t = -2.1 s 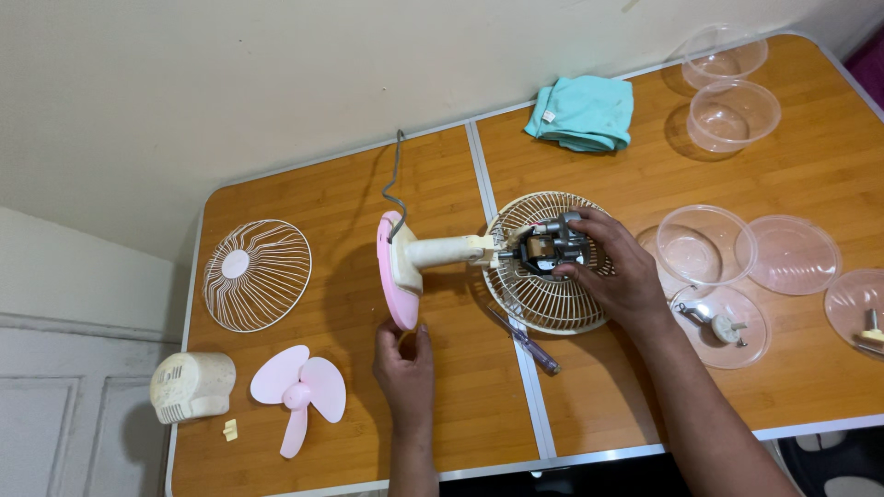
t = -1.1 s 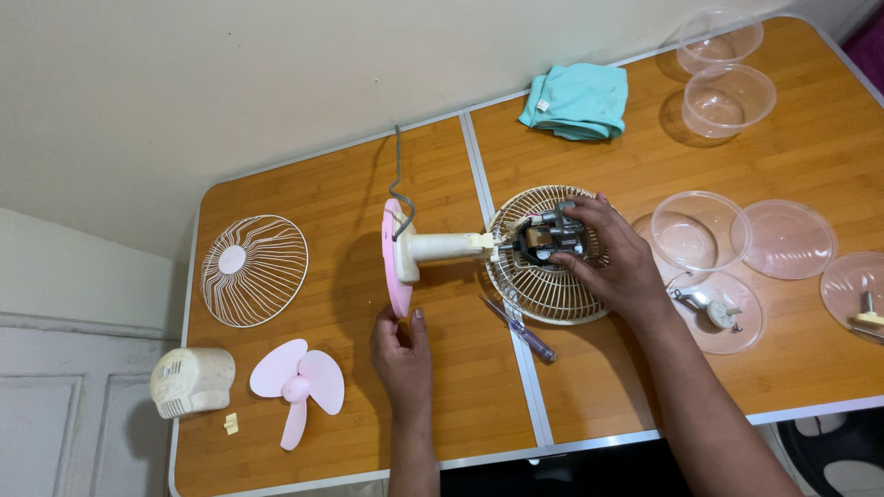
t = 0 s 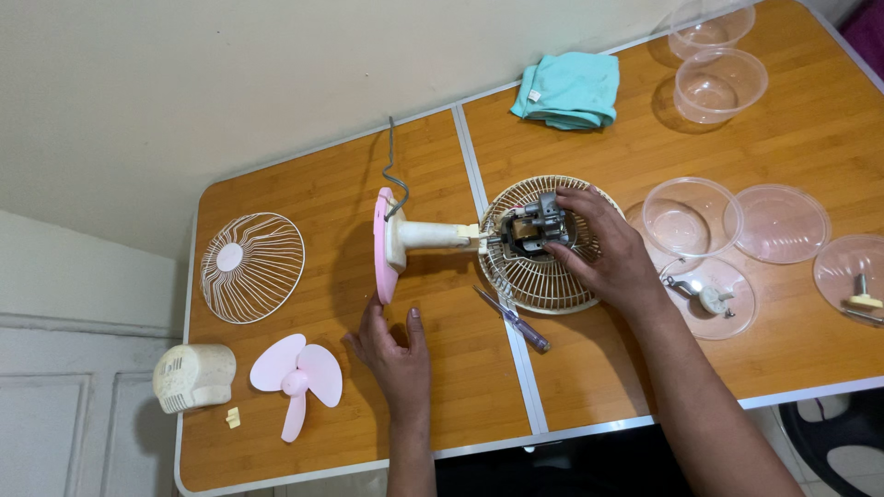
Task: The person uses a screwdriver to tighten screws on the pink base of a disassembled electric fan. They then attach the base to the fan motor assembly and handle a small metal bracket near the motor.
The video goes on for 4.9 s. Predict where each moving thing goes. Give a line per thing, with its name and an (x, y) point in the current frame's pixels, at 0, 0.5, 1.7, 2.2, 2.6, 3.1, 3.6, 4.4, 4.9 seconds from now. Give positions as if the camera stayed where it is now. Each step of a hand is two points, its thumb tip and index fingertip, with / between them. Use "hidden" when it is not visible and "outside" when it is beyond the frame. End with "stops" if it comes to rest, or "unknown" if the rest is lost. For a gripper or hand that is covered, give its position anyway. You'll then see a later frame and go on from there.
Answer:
white gear with metal link bracket: (704, 297) (704, 297) (704, 297) (704, 297) (704, 297) (704, 297) (704, 297) (711, 298) (677, 304)
left hand: (415, 313)/(377, 297) (419, 314)/(377, 295) (464, 330)/(412, 301) (594, 342)/(572, 304) (660, 348)/(657, 309) (671, 339)/(669, 304) (694, 324)/(685, 284) (715, 313)/(716, 284) (680, 337)/(693, 303)
right hand: (547, 249)/(558, 198) (549, 248)/(559, 200) (577, 242)/(592, 199) (679, 317)/(697, 288) (738, 330)/(755, 307) (748, 317)/(755, 297) (730, 313)/(742, 300) (726, 312)/(736, 304) (733, 318)/(739, 310)

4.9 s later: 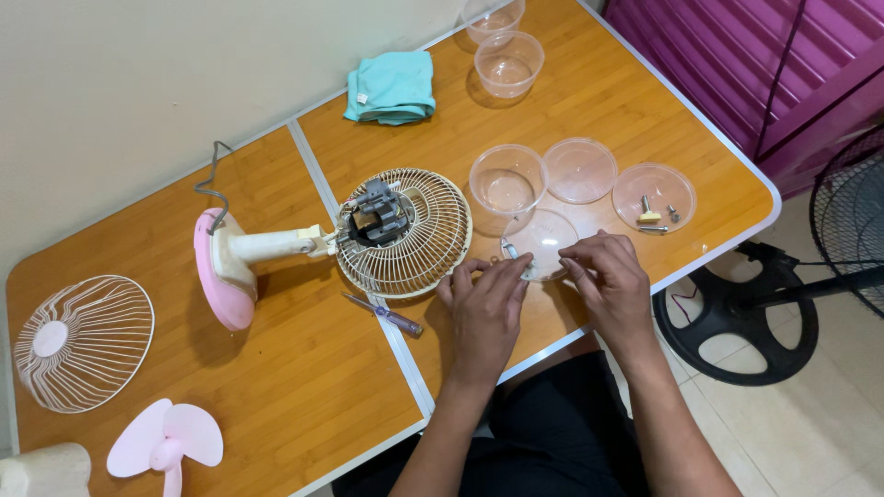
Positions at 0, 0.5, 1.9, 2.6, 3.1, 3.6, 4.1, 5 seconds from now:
white gear with metal link bracket: (517, 260) (487, 323) (436, 336) (388, 324) (365, 305) (361, 288) (342, 285) (349, 272)
left hand: (527, 288)/(528, 255) (474, 338)/(490, 313) (425, 361)/(439, 340) (387, 336)/(379, 327) (365, 320)/(353, 306) (366, 293)/(358, 281) (359, 278)/(351, 273) (366, 274)/(355, 261)
right hand: (564, 261)/(566, 253) (513, 288)/(506, 282) (443, 305)/(441, 299) (394, 298)/(388, 290) (375, 281)/(377, 269) (368, 271)/(366, 257) (365, 263)/(358, 248) (374, 258)/(363, 247)

